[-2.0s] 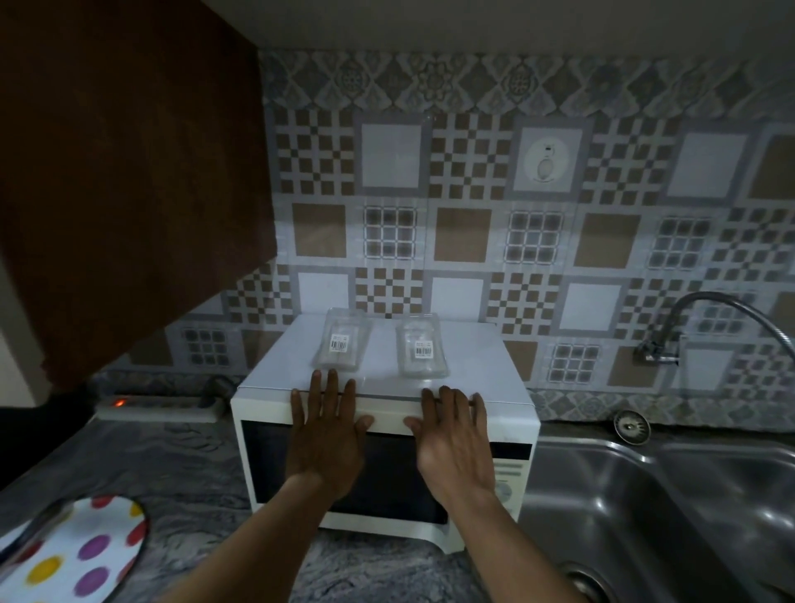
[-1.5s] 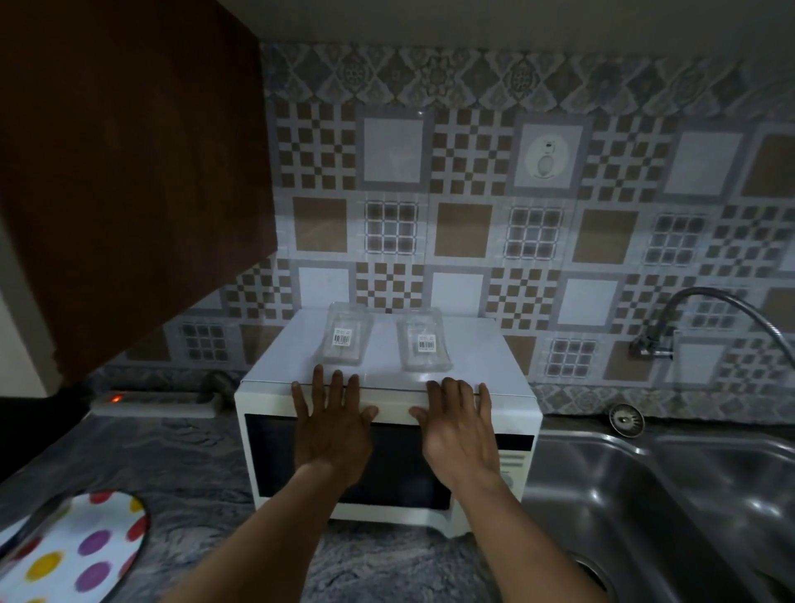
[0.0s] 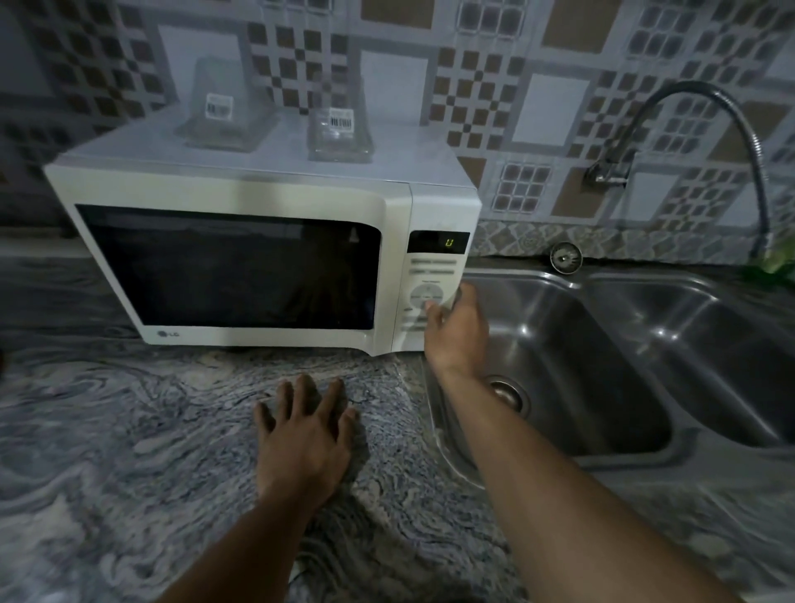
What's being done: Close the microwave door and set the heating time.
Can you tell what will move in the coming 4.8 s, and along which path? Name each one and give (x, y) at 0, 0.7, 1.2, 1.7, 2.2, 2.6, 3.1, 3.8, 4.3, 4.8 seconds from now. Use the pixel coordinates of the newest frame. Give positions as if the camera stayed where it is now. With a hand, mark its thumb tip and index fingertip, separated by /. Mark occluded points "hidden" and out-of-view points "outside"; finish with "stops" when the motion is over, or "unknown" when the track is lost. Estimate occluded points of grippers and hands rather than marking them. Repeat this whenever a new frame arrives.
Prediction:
left hand: (351, 406)/(335, 368) (353, 405)/(334, 366) (354, 404)/(335, 366) (354, 405)/(336, 367) (344, 405)/(329, 366) (338, 411)/(325, 367) stops
right hand: (431, 299)/(447, 291) (428, 296)/(448, 291) (430, 294)/(446, 292) (429, 316)/(449, 296) (419, 336)/(469, 300) (392, 413)/(412, 378) stops

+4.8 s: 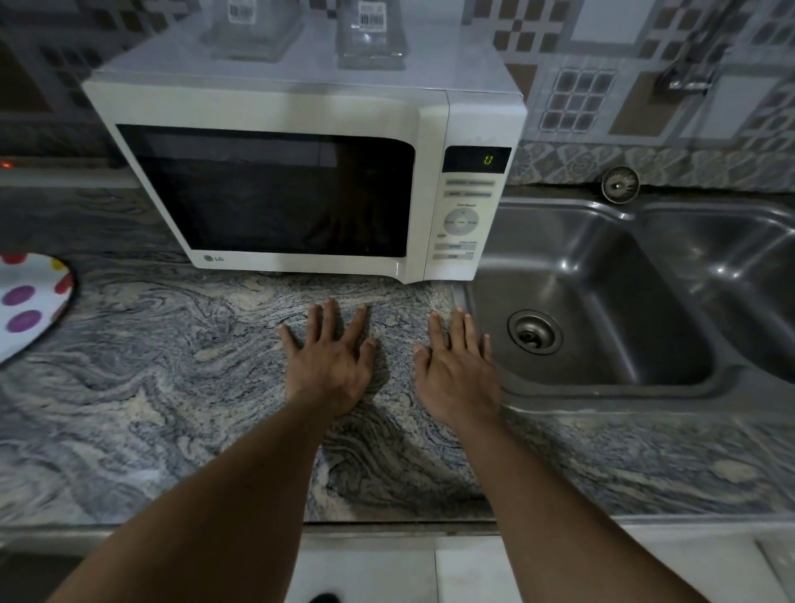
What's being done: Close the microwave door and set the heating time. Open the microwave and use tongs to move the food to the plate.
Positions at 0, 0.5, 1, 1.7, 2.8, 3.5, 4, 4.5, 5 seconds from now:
white microwave door with dark window: (280, 193) (280, 193) (280, 193) (280, 193) (280, 193) (271, 189) (279, 179) (291, 179) (270, 188)
left hand: (372, 334)/(362, 297) (372, 335)/(362, 296) (372, 336)/(362, 297) (388, 330)/(374, 292) (389, 332)/(373, 296) (422, 180)/(416, 187) (419, 175)/(417, 208) (422, 191)/(420, 223) (333, 137)/(335, 155)
right hand: (419, 342)/(437, 307) (419, 342)/(437, 307) (420, 342)/(438, 307) (448, 266)/(486, 246) (461, 269)/(481, 229) (465, 101)/(471, 106) (477, 122)/(474, 66) (483, 127)/(478, 65) (470, 129)/(463, 110)

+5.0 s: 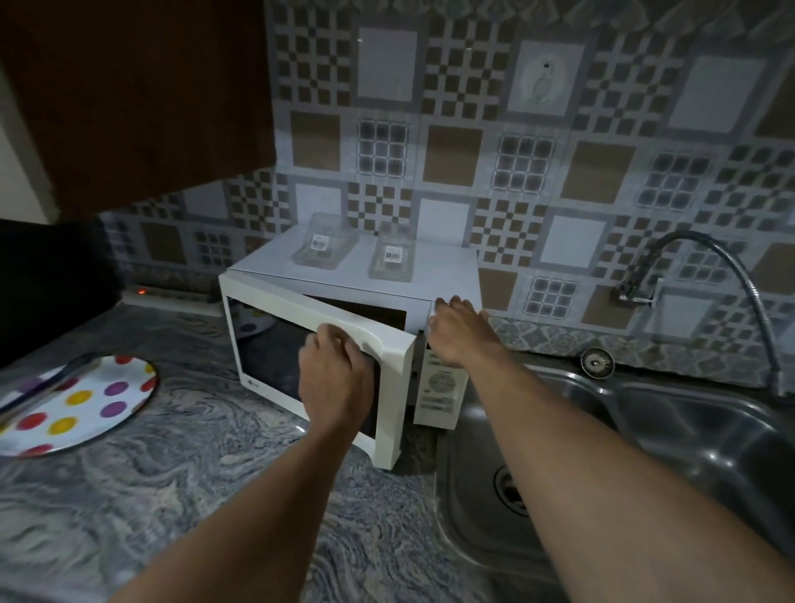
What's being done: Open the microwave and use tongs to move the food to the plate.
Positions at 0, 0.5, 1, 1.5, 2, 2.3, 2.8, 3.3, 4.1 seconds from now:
white microwave door with dark window: (304, 363) (308, 375) (282, 410) (212, 421) (183, 411) (158, 398) stops
left hand: (347, 334)/(348, 341) (376, 317)/(346, 336) (304, 355)/(271, 318) (230, 350)/(199, 306) (221, 310)/(194, 275) (236, 308)/(224, 269) (249, 302)/(240, 265) (213, 300)/(211, 274) outside/(5, 313)
right hand: (441, 328)/(441, 313) (419, 320)/(420, 312) (361, 313)/(374, 285) (317, 303)/(342, 278) (305, 302)/(331, 273) (303, 303)/(334, 273) (308, 304)/(338, 276) (249, 279)/(278, 276) (43, 288)/(90, 292)

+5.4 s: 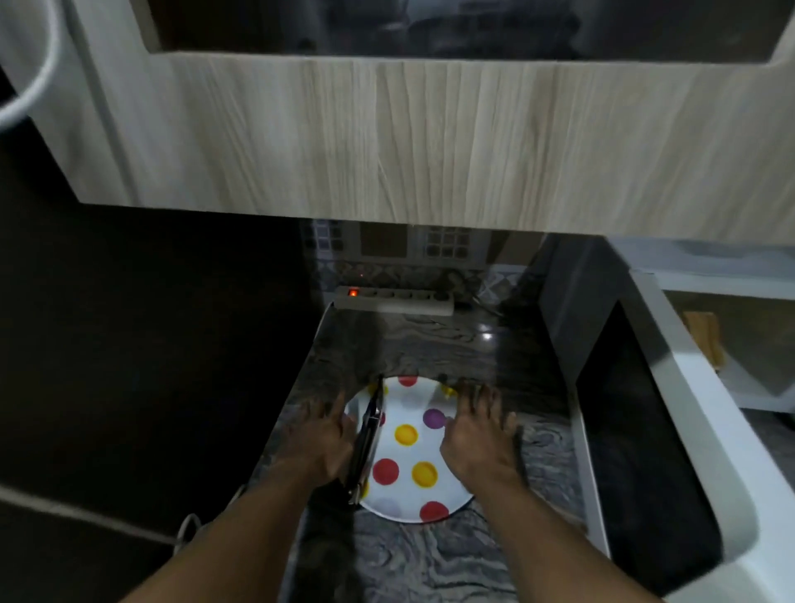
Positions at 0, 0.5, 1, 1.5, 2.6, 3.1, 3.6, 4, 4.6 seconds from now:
white polka-dot plate: (407, 449) (408, 451) (404, 449) (399, 454) hidden hidden hidden hidden outside
left hand: (352, 408)/(338, 390) (343, 432)/(345, 428) (330, 438)/(339, 425) (318, 440)/(334, 401) outside unknown
right hand: (456, 422)/(471, 380) (458, 445)/(474, 429) (457, 446)/(464, 429) (457, 449)/(456, 419) outside unknown

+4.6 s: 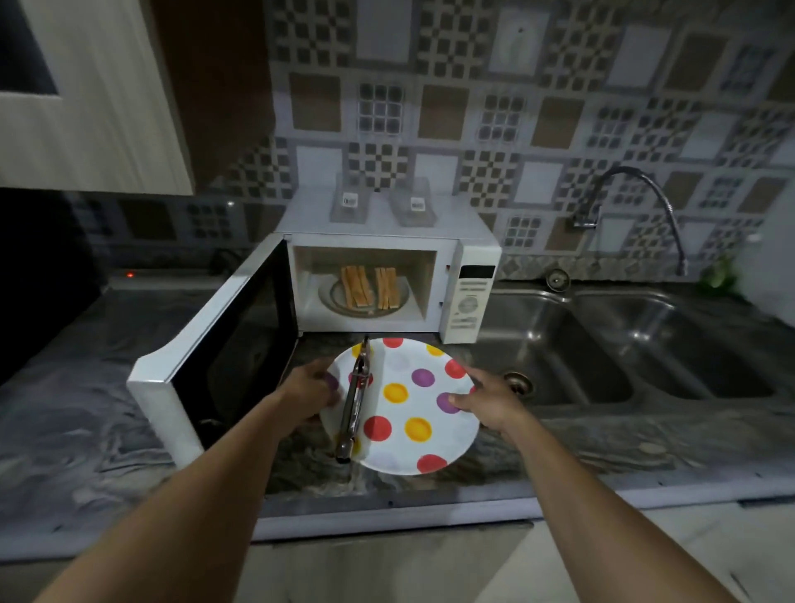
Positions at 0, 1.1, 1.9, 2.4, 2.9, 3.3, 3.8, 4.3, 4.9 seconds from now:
white polka-dot plate: (400, 405) (379, 396) stops
metal tongs: (354, 398) (354, 398) (354, 398) (352, 376) (376, 327) (383, 308) (394, 312) (399, 328) (398, 297)
left hand: (333, 392)/(342, 371) (331, 381)/(330, 365) (329, 373)/(328, 368) (361, 380)/(354, 385) (381, 325)/(379, 331) (387, 300)/(390, 307) (393, 302)/(395, 317) (341, 389)/(321, 372) (345, 382)/(327, 372)
right hand: (447, 402)/(445, 375) (415, 388)/(418, 369) (416, 388)/(426, 372) (402, 376)/(414, 366) (369, 372)/(376, 380) (373, 363)/(380, 368) (391, 335)/(392, 352) (402, 353)/(412, 367) (397, 313)/(412, 318)

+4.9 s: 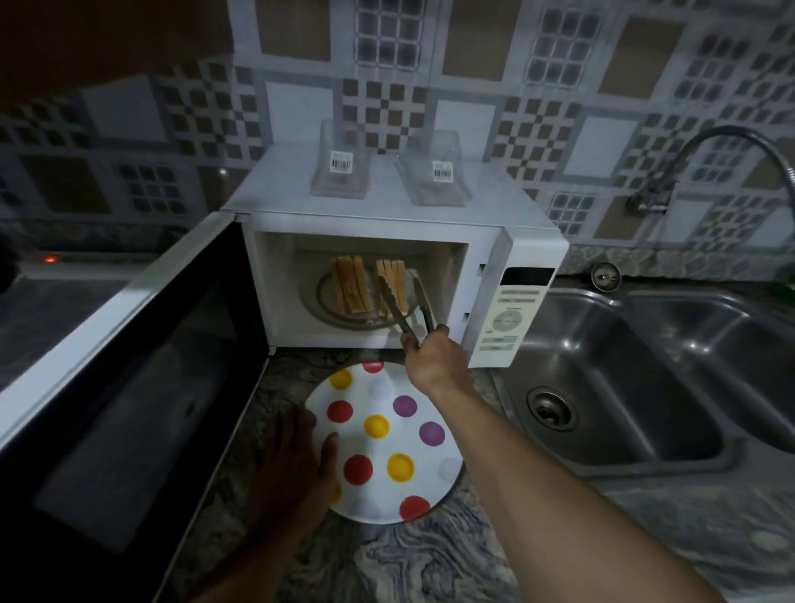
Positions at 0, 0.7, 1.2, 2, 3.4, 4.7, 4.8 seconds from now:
metal tongs: (412, 313) (400, 300) (398, 303) (409, 308) (424, 446) stops
toasted sandwich: (393, 285) (390, 279) (391, 279) (402, 275) (413, 409) (407, 418) (406, 421)
left hand: (331, 435)/(307, 411) (332, 434)/(305, 429) (332, 428)/(308, 408) (331, 427)/(304, 408) (330, 432)/(294, 415) stops
right hand: (408, 331)/(429, 336) (400, 322)/(413, 324) (392, 321)/(408, 326) (407, 324)/(421, 327) (431, 468)/(452, 469) stops

